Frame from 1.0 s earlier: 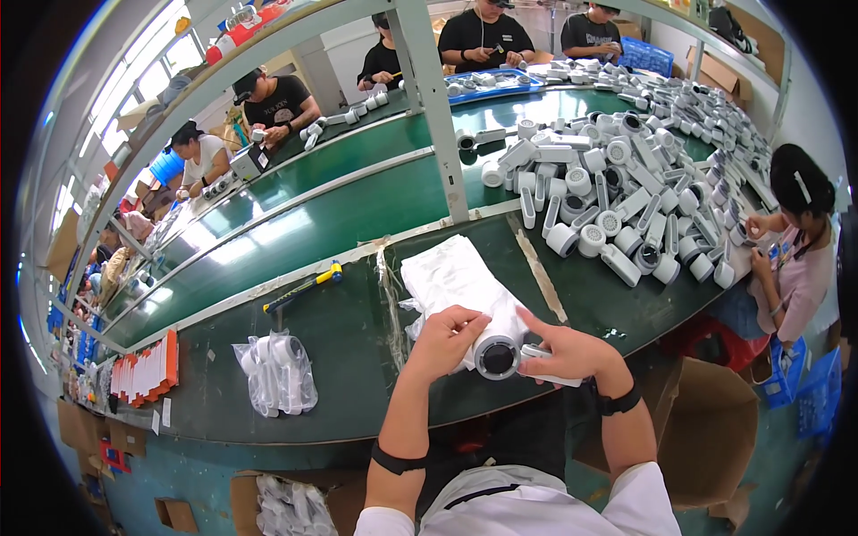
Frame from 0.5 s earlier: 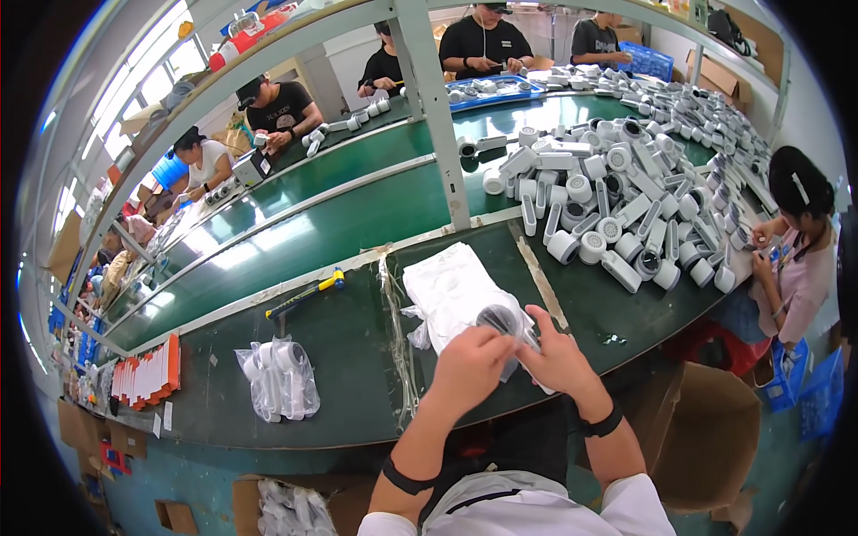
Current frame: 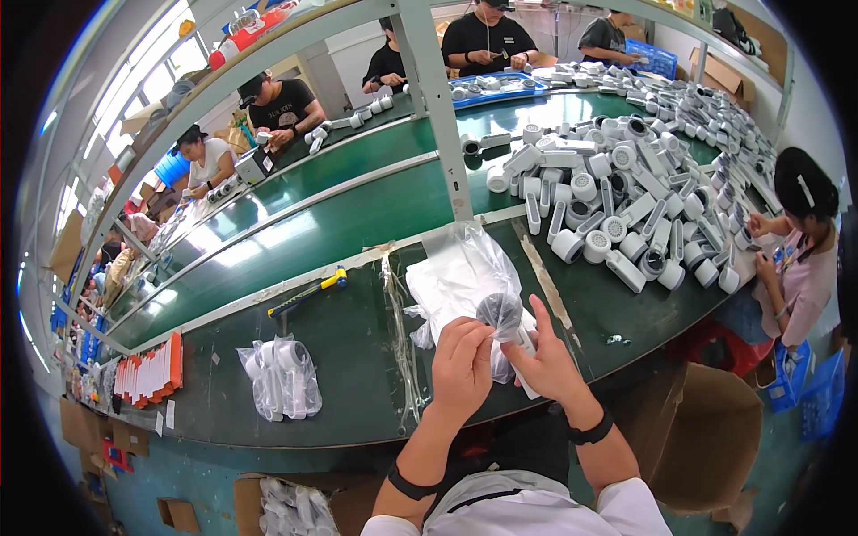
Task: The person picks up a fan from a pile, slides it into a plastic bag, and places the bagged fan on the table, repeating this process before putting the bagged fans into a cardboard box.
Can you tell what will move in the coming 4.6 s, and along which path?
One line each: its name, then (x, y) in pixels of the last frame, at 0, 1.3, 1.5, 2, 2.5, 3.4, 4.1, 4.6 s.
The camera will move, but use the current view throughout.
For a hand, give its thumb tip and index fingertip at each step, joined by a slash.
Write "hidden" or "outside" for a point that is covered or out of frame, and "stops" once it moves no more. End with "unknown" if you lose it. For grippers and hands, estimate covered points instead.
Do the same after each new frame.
white handheld fan: (511, 335) (462, 323) (426, 320) (342, 333) (314, 375) (310, 360) stops
clear plastic bag: (480, 284) (465, 316) (429, 317) (345, 336) (314, 379) (312, 366) stops
white handheld fan: (614, 261) (614, 261) (614, 261) (614, 261) (614, 261) (614, 261) (613, 269) (543, 313)
clear plastic bag: hidden hidden hidden (475, 324) (475, 324) (475, 324) (475, 312) (494, 335)
left hand: (490, 335)/(490, 330) (454, 330)/(464, 320) (420, 320)/(440, 316) (346, 346)/(346, 344) (319, 390)/(295, 390) (327, 400)/(296, 396) (486, 369)/(481, 360) (504, 352)/(506, 337)
right hand: (508, 348)/(535, 299) (490, 332)/(491, 313) (486, 338)/(488, 327) (535, 339)/(541, 333) (549, 342)/(548, 347) (579, 331)/(577, 333) (618, 287)/(625, 284) (518, 348)/(530, 331)

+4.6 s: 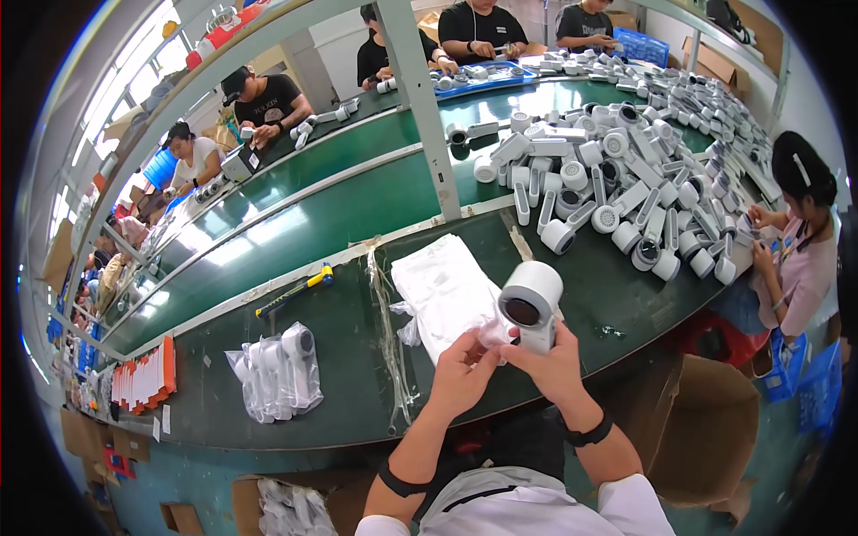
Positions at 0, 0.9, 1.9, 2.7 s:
white handheld fan: (534, 308) (508, 321) (564, 378) (418, 433)
clear plastic bag: (483, 331) (480, 346) (490, 386) (304, 418)
left hand: (494, 348)/(496, 333) (473, 330)/(480, 331) (470, 321)/(476, 323) (308, 408)/(311, 404)
right hand: (508, 345)/(521, 326) (496, 351)/(510, 329) (571, 403)/(570, 346) (449, 449)/(422, 401)

